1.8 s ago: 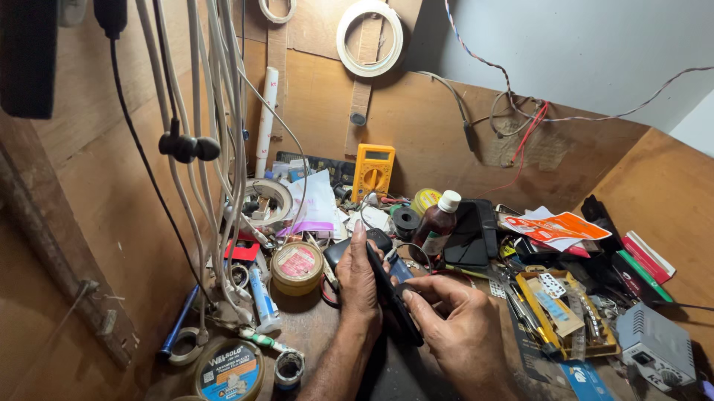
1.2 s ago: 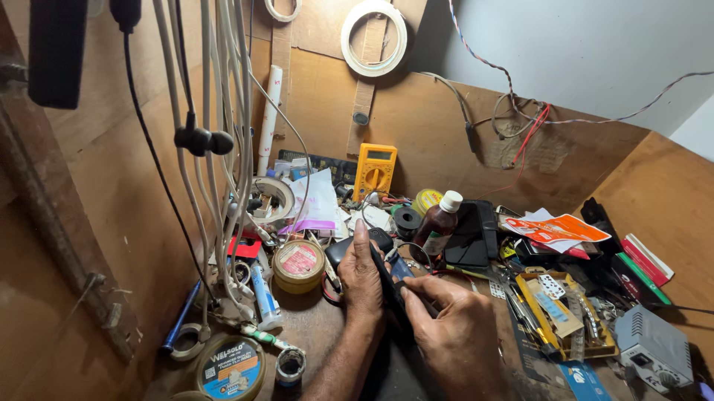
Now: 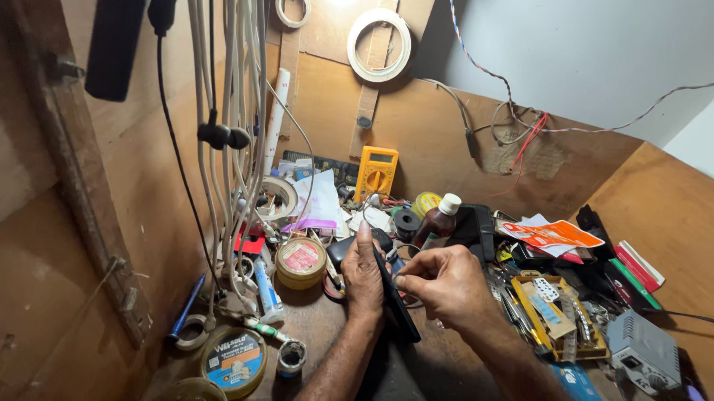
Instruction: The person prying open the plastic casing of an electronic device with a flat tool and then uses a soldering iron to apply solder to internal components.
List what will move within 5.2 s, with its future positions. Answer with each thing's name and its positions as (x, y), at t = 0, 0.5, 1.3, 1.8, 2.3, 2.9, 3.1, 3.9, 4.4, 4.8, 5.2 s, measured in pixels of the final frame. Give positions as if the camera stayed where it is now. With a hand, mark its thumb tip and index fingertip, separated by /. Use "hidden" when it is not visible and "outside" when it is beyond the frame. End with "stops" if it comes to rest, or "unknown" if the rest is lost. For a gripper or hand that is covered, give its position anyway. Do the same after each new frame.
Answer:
thin flat metal prying tool: (397, 280) (394, 279) (394, 278) (394, 277) (392, 277) (394, 274) (395, 273) (398, 269) (395, 264) stops
right hand: (399, 280)/(399, 279) (393, 277)/(394, 278) (396, 277)/(397, 274) (391, 274)/(391, 273) (395, 276)/(397, 281) (391, 274)/(390, 270) (391, 274)/(392, 272) (402, 269)/(403, 260) (396, 266)/(395, 263) (391, 266)/(393, 260) (389, 264)/(389, 270)

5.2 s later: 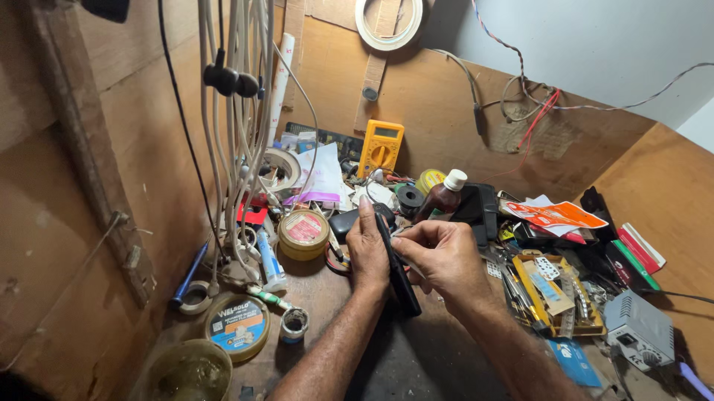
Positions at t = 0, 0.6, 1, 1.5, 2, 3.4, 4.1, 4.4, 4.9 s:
thin flat metal prying tool: (395, 239) (427, 269) (430, 267) (395, 229) (402, 240) (425, 226) (409, 235) (397, 235) (433, 225)
right hand: (394, 240)/(393, 246) (405, 244)/(405, 248) (413, 243)/(412, 246) (399, 230)/(400, 229) (397, 232)/(397, 236) (396, 230)/(407, 233) (398, 231)/(405, 235) (405, 244)/(411, 240) (417, 223)/(423, 229)

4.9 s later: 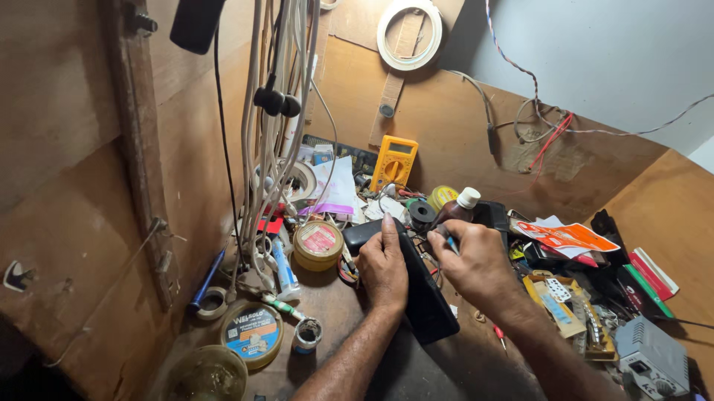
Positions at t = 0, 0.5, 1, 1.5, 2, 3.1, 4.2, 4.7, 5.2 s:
thin flat metal prying tool: (448, 239) (456, 262) (467, 291) (441, 294) (436, 296) (430, 259) (453, 266) (435, 260) (429, 244)
left hand: (387, 217)/(401, 250) (386, 215)/(403, 250) (386, 216)/(405, 245) (387, 219)/(409, 245) (386, 218)/(403, 248) (385, 216)/(408, 238) (395, 202)/(410, 233) stops
right hand: (433, 237)/(439, 243) (455, 262)/(454, 281) (447, 286)/(453, 289) (415, 283)/(420, 256) (416, 283)/(420, 255) (431, 265)/(426, 254) (439, 238)/(433, 237) (435, 252)/(433, 244) (429, 249)/(428, 234)

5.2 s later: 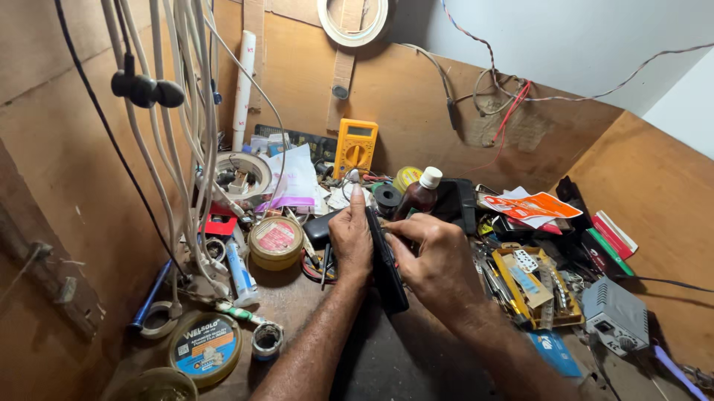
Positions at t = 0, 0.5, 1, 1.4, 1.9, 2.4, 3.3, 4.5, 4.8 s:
black smartphone: (385, 262) (383, 260) (382, 259) (379, 261) (380, 259) (384, 261) (380, 262) (396, 262) (401, 264)
thin flat metal prying tool: (387, 234) (403, 268) (399, 271) (419, 301) (394, 271) (426, 307) (403, 293) (454, 287) (455, 268)
left hand: (354, 191)/(376, 222) (349, 190)/(370, 224) (349, 191)/(373, 220) (348, 191)/(366, 225) (348, 190)/(368, 224) (351, 188)/(375, 221) (349, 191)/(367, 225) (381, 197)/(385, 225) (383, 198)/(388, 223)
right hand: (387, 239)/(385, 223) (405, 268)/(402, 261) (402, 273)/(400, 262) (397, 275)/(390, 272) (394, 281)/(395, 270) (407, 281)/(401, 279) (406, 301)/(405, 289) (416, 280)/(419, 288) (422, 256)/(418, 262)

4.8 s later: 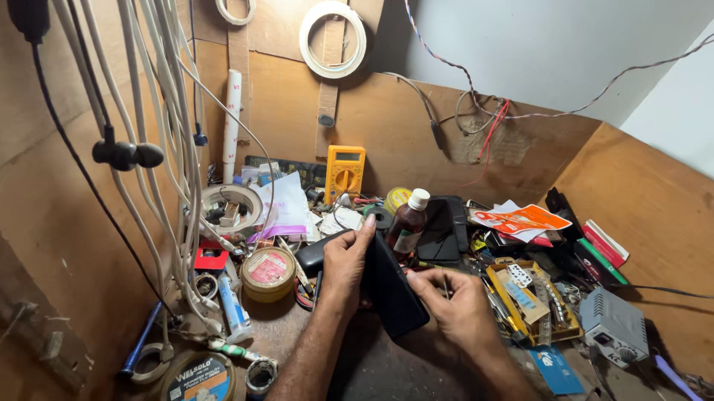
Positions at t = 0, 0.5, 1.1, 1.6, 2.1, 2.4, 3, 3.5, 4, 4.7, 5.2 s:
black smartphone: (392, 286) (387, 279) (404, 278) (401, 275) stops
thin flat metal prying tool: (445, 287) (426, 297) (454, 298) (411, 230) (383, 223) (381, 222) stops
left hand: (370, 221)/(377, 246) (363, 219)/(375, 230) (418, 251)/(399, 234) (409, 250)/(392, 227) (398, 249)/(375, 221) (398, 250)/(380, 222) (397, 249)/(382, 219) (396, 250)/(388, 228) stops
right hand: (412, 278)/(409, 283) (395, 289)/(403, 284) (478, 238)/(433, 270) (414, 228)/(409, 221) (391, 227)/(390, 217) (386, 224)/(387, 212) (386, 224)/(387, 211) (383, 222)/(384, 212) (385, 224)/(387, 214) (385, 225)/(385, 225) (381, 220)/(383, 214)

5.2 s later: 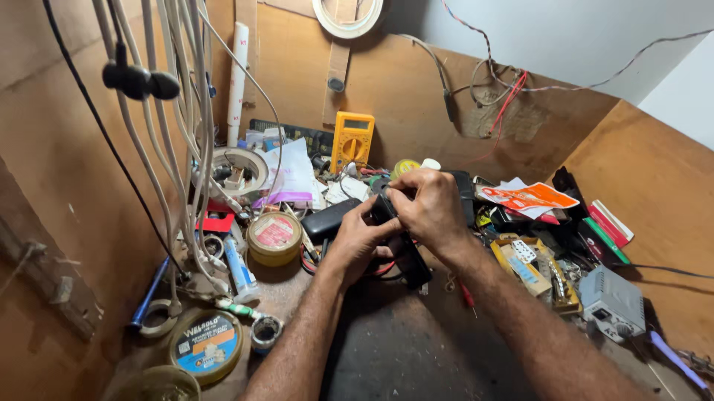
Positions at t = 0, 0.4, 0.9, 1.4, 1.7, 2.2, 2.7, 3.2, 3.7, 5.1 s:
black smartphone: (403, 245) (403, 245) (402, 243) (399, 242) (398, 242) (399, 243) (401, 243) (383, 201) (384, 209) (384, 212)
thin flat metal prying tool: (387, 190) (389, 195) (384, 190) (388, 192) (403, 202) (399, 201) (384, 193) (402, 180) (407, 211) (402, 202)
left hand: (403, 220)/(399, 201) (407, 224)/(403, 203) (403, 221)/(399, 208) (407, 222)/(403, 199) (409, 222)/(403, 199) (408, 222)/(402, 197) (401, 224)/(397, 204) (413, 212)/(359, 151) (415, 227)/(382, 161) (411, 227)/(381, 172)
right hand: (392, 189)/(393, 183) (394, 193)/(394, 195) (387, 192)/(389, 188) (391, 188)/(395, 191) (388, 189)/(394, 194) (388, 190)/(392, 195) (387, 190)/(389, 185) (407, 174)/(408, 173) (410, 202)/(407, 200) (408, 205)/(405, 195)

